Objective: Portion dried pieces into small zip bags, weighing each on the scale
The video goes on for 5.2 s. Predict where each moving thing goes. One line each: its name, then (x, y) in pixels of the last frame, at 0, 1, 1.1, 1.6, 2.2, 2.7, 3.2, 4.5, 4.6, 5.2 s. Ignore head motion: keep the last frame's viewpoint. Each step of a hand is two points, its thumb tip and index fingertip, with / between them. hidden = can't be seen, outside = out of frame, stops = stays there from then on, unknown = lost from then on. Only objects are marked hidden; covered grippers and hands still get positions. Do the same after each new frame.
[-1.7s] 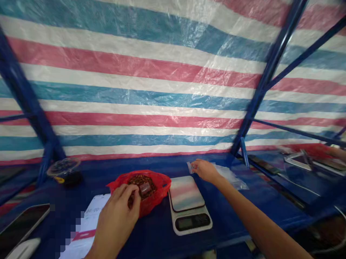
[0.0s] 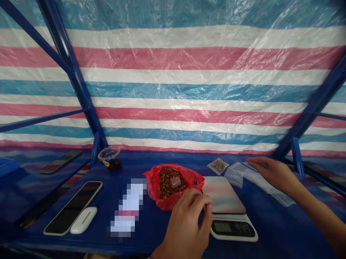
small clear zip bag: hidden (191, 206) (192, 212) (165, 207) (161, 192) (159, 189) (164, 189) (162, 196) (160, 193) (160, 191)
small clear scoop cup: (175, 181) (175, 181) (175, 181) (175, 181) (175, 182) (175, 182) (180, 175) hidden hidden (174, 182)
left hand: (208, 205)/(215, 204) (190, 217)/(196, 197) (192, 222)/(197, 204) (171, 206)/(171, 204) (165, 184)/(168, 184) (164, 182)/(166, 182) (168, 189)/(163, 178) (168, 184)/(169, 190) (166, 180)/(168, 186) (166, 184)/(166, 182)
right hand: (248, 162)/(245, 163) (195, 225)/(192, 214) (194, 230)/(190, 224) (183, 186)/(176, 185) (182, 187)/(174, 183) (178, 187)/(171, 181) (184, 180)/(177, 174) (179, 180)/(172, 177) (178, 182)/(171, 177) (178, 185)/(171, 180)

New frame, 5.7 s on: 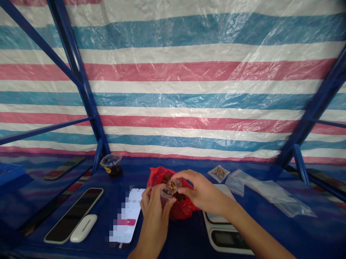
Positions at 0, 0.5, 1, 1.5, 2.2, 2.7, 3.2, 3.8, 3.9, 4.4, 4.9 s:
small clear scoop cup: (173, 186) (169, 186) (174, 181) (175, 185) (171, 186) (170, 183) (177, 190) (172, 189) (173, 190) (174, 180) (170, 192)
left hand: (169, 196)/(166, 187) (167, 196)/(163, 187) (168, 190)/(168, 193) (162, 181)/(165, 184) (168, 195)/(165, 185) (166, 194)/(163, 187) (169, 194)/(168, 197) (164, 189)/(164, 188) (165, 190)/(165, 188) (167, 196)/(163, 187) (170, 198)/(167, 186)
right hand: (180, 187)/(171, 183) (177, 183)/(164, 181) (179, 184)/(174, 181) (178, 188)/(169, 184) (178, 186)/(170, 183) (178, 182)/(165, 181) (183, 192)/(174, 192) (177, 193)/(170, 188) (178, 193)/(171, 187) (178, 183)/(173, 179) (177, 190)/(163, 190)

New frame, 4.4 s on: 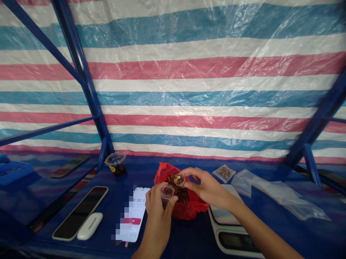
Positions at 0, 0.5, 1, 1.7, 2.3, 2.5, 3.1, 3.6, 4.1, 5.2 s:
small clear zip bag: (167, 196) (171, 197) (176, 190) (172, 186) (205, 198) (210, 199) (231, 201) (231, 202) (231, 202) (208, 202)
small clear scoop cup: (179, 180) (175, 191) (181, 180) (179, 184) (178, 186) stops
left hand: (172, 196)/(168, 186) (175, 198)/(172, 185) (179, 188)/(176, 175) (177, 190)/(167, 171) (206, 201)/(203, 184) (212, 206)/(206, 184) (203, 195)/(202, 186) (216, 227)/(226, 241) (215, 229)/(225, 244) (209, 197)/(208, 192)
right hand: (184, 183)/(178, 179) (183, 190)/(169, 190) (187, 179)/(177, 177) (179, 190)/(176, 189) (216, 187)/(215, 180) (220, 186)/(219, 180) (232, 182)/(231, 178) (259, 181)/(254, 180) (247, 196)/(242, 193) (253, 240)/(241, 193)

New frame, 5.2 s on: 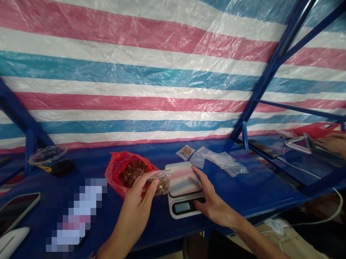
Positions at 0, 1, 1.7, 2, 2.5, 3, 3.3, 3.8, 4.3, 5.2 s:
small clear zip bag: (160, 183) (160, 191) (163, 191) (162, 191) (161, 192) (175, 190) (179, 181) stops
left hand: (159, 179)/(162, 174) (158, 189)/(163, 183) (160, 189)/(164, 182) (159, 188)/(163, 182) (159, 189)/(163, 182) (171, 188)/(174, 179) (163, 181)/(160, 165) (157, 182)/(163, 178) (159, 193)/(164, 199) (167, 199)/(174, 198)
right hand: (198, 203)/(193, 168) (207, 200)/(194, 166) (205, 199)/(198, 165) (206, 199)/(198, 166) (206, 199)/(196, 167) (183, 183)/(178, 181) (184, 167)/(181, 171) (199, 164)/(194, 162) (201, 168)/(196, 168) (187, 167)/(186, 169)

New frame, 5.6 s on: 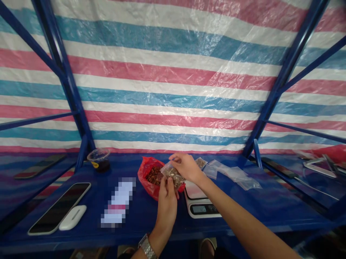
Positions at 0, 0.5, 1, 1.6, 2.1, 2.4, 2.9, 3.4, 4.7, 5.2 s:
small clear zip bag: (174, 176) (156, 177) (156, 177) (163, 175) (184, 184) (201, 185) (203, 184) (203, 184) (164, 176) (157, 175)
left hand: (172, 175)/(174, 178) (157, 172)/(162, 175) (158, 174)/(162, 176) (163, 176)/(163, 167) (178, 180)/(179, 177) (175, 177)/(177, 176) (176, 178)/(178, 178) (174, 177)/(176, 177) (161, 173)/(165, 172) (156, 172)/(162, 177)
right hand: (172, 162)/(169, 160) (153, 167)/(150, 164) (154, 168)/(152, 165) (172, 171)/(173, 165) (190, 175)/(190, 165) (204, 173)/(204, 166) (222, 170)/(218, 168) (220, 170)/(215, 168) (164, 163)/(161, 159) (157, 166)/(152, 163)

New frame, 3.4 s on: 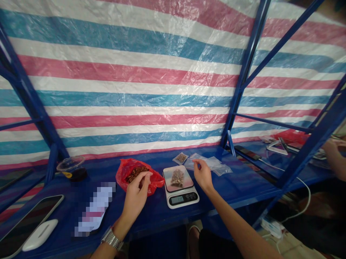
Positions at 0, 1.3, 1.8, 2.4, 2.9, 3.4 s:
small clear zip bag: (177, 177) (141, 175) (134, 176) (136, 174) (176, 176) (178, 177)
left hand: (150, 174)/(153, 175) (138, 173)/(144, 172) (133, 173)/(141, 176) (135, 174)/(135, 166) (140, 174)/(140, 166) (150, 178)/(152, 170)
right hand: (195, 162)/(192, 161) (143, 162)/(139, 159) (136, 166)/(131, 165) (143, 163)/(145, 158) (179, 163)/(179, 161) (194, 163)/(192, 163)

